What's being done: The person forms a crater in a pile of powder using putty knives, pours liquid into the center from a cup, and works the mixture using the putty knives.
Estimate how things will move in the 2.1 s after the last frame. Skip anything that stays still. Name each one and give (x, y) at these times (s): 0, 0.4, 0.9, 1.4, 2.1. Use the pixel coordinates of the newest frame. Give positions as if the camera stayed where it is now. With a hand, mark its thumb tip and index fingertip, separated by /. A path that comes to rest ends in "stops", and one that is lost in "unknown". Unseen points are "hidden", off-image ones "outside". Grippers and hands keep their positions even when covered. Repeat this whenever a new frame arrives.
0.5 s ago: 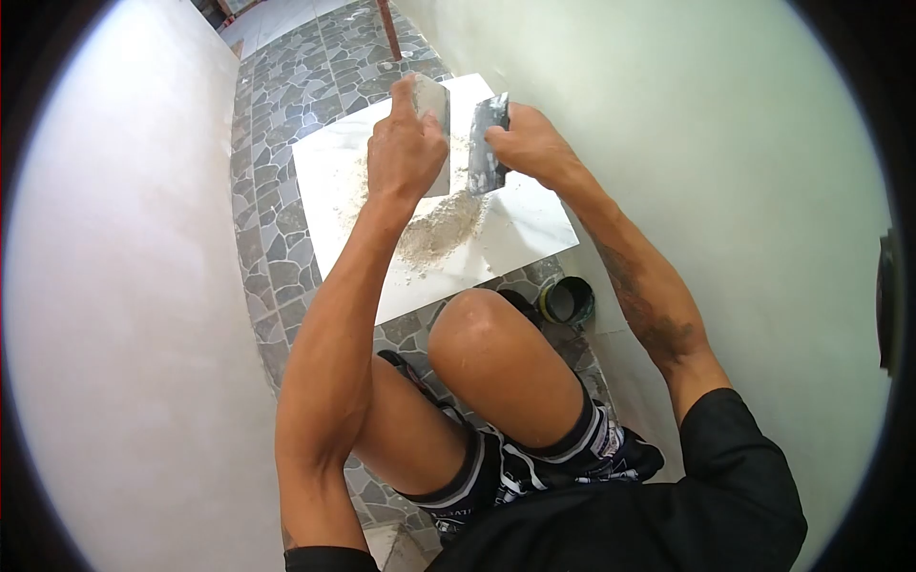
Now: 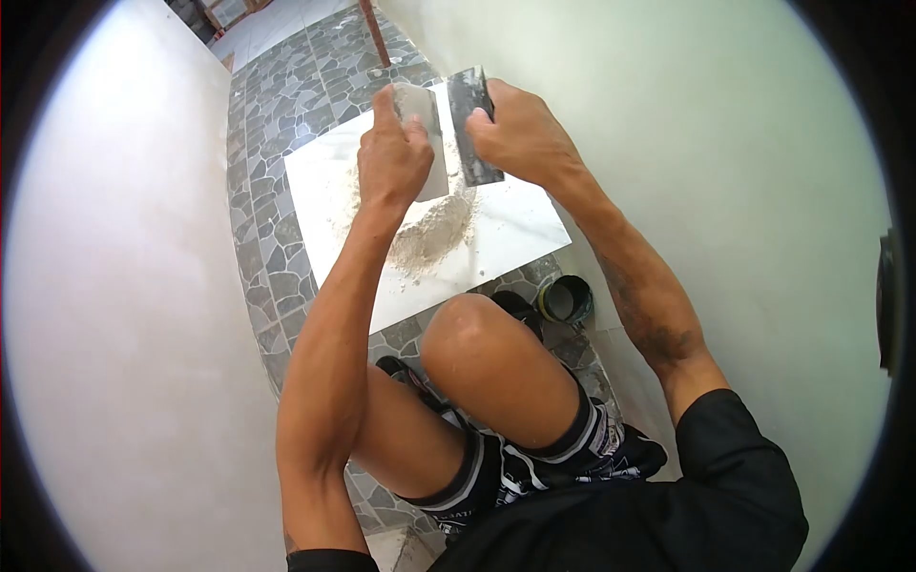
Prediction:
light gray putty knife: (421, 139) (378, 141) (375, 147) (356, 153) (419, 162)
dark stained putty knife: (472, 126) (416, 152) (463, 125) (452, 123) (432, 138)
left hand: (416, 122)/(390, 90) (369, 126)/(343, 111) (364, 125)/(347, 105) (350, 164)/(358, 152) (399, 173)/(404, 165)
right hand: (477, 116)/(486, 113) (458, 202)/(450, 187) (471, 109)/(471, 109) (493, 121)/(478, 115) (472, 127)/(453, 125)

